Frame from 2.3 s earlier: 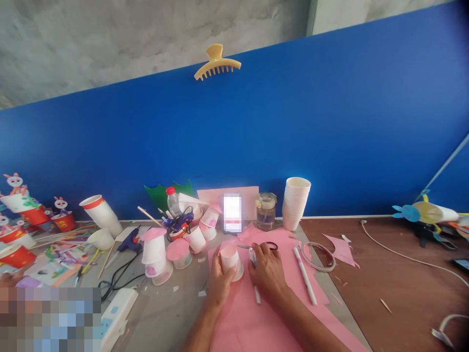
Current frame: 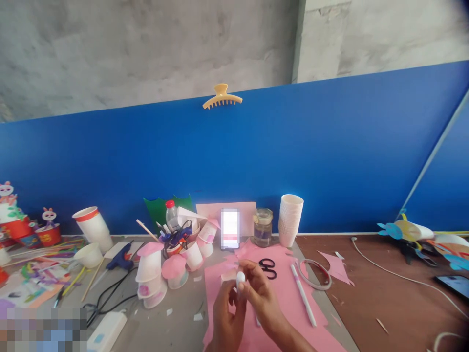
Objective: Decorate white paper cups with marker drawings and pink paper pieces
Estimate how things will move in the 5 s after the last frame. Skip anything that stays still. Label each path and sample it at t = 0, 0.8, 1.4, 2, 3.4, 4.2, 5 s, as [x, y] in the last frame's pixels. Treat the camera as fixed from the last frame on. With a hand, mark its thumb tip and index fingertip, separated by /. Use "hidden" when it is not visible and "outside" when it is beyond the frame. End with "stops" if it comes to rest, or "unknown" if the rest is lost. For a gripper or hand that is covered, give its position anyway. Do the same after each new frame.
glue stick: [240, 282] [245, 293] [257, 271] [241, 248] [253, 262] [249, 269] [245, 277]
left hand: [242, 292]/[242, 285] [241, 297]/[242, 283] [214, 277]/[208, 266] [234, 285]/[218, 264] [235, 288]/[218, 265] [236, 293]/[230, 268] [246, 294]/[235, 270]
right hand: [241, 281]/[238, 265] [241, 290]/[232, 277] [252, 271]/[250, 265] [242, 250]/[237, 239] [256, 273]/[255, 261] [255, 260]/[246, 269] [252, 268]/[247, 272]

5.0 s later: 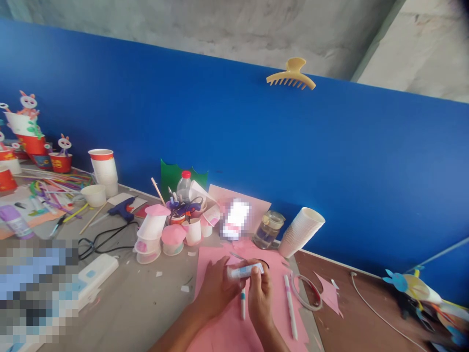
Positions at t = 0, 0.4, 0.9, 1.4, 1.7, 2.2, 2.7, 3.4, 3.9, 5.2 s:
left hand: [237, 285]/[230, 258] [237, 285]/[230, 255] [235, 288]/[236, 264] [233, 285]/[230, 259] [235, 284]/[231, 263] [237, 285]/[236, 266] stops
right hand: [256, 265]/[247, 266] [256, 267]/[246, 267] [252, 268]/[246, 264] [251, 266]/[247, 261] [247, 266]/[244, 262] [249, 266]/[246, 258] [247, 267]/[241, 262] [256, 258]/[247, 261] [247, 262]/[239, 263] [244, 261]/[242, 261]

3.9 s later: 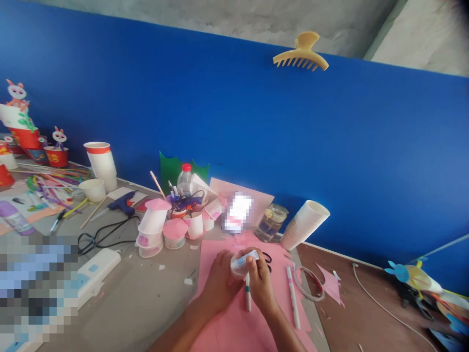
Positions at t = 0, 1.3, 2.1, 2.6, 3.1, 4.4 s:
glue stick: [248, 258] [249, 256] [251, 256] [250, 258] [256, 255] [262, 248]
right hand: [250, 255]/[242, 256] [247, 254]/[245, 254] [248, 252]/[248, 261] [247, 250]/[245, 260] [251, 254]/[254, 264] [268, 246]/[264, 245]

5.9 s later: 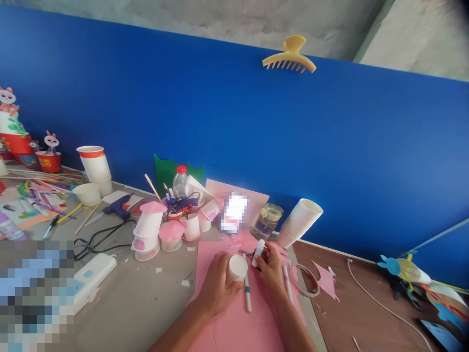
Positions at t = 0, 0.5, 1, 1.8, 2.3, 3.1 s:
white paper cup: [237, 269] [237, 269] [241, 278] [228, 262] stops
left hand: [236, 281]/[238, 260] [237, 280]/[235, 256] [242, 288]/[238, 261] [230, 260]/[220, 244] stops
right hand: [256, 254]/[261, 243] [251, 261]/[253, 245] [251, 265]/[252, 246] [263, 258]/[267, 243] [259, 262]/[260, 247] [251, 276]/[248, 260]

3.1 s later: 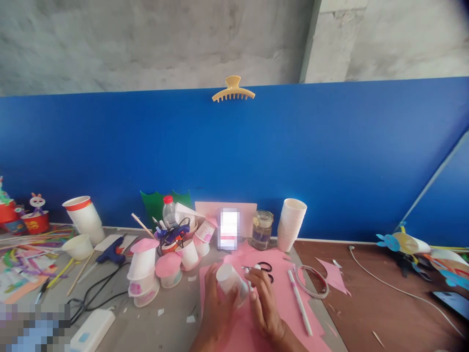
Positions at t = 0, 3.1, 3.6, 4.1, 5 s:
glue stick: [248, 273] [256, 271] [267, 279] [277, 309] [277, 309]
left hand: [231, 284]/[219, 265] [234, 283]/[214, 265] [230, 285]/[215, 266] [219, 268]/[231, 268] [225, 282]/[221, 267]
right hand: [253, 293]/[246, 277] [238, 273]/[237, 273] [237, 281]/[235, 270] [228, 290]/[226, 268] [227, 290]/[222, 271]

